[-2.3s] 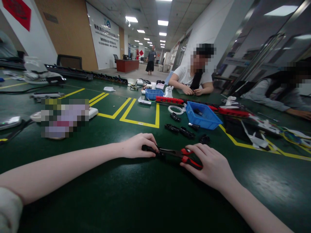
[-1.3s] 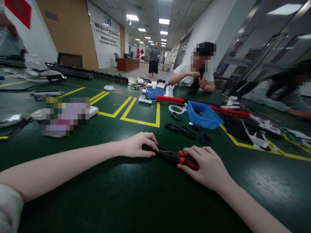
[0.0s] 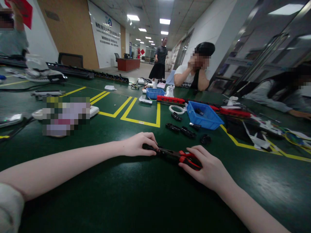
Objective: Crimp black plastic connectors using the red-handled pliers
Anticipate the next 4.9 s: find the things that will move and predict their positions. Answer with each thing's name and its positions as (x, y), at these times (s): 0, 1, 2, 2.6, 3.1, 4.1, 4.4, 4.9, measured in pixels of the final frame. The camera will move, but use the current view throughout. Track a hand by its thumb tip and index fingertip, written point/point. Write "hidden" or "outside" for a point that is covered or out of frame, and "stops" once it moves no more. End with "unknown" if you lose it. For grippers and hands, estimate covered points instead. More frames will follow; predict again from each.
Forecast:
right hand: (181, 163)/(184, 151) (188, 158)/(188, 153) (181, 161)/(186, 153) (180, 164)/(184, 153) (180, 162)/(185, 151) (182, 161)/(187, 148) (180, 162)/(185, 149) (179, 163)/(186, 151)

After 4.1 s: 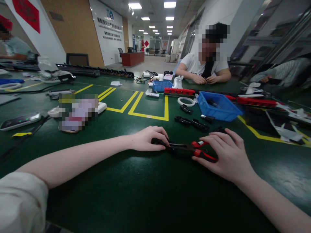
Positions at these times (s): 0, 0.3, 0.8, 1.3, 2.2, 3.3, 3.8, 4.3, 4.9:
right hand: (194, 156)/(200, 141) (192, 157)/(198, 143) (192, 158)/(199, 145) (192, 159)/(198, 147) (193, 159)/(198, 147) (193, 159)/(198, 147) (194, 157)/(200, 145) (193, 158)/(198, 146) (191, 159)/(197, 149)

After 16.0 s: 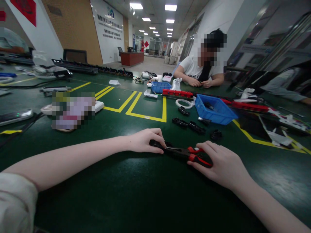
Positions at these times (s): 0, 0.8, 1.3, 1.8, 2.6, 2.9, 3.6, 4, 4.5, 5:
left hand: (162, 153)/(165, 150) (162, 153)/(166, 149) (162, 153)/(166, 149) (162, 153)/(165, 149) (162, 153)/(166, 149) (162, 152)/(166, 149) (162, 152)/(166, 149) (163, 152)/(168, 144) (163, 152)/(168, 143) (162, 152)/(165, 148)

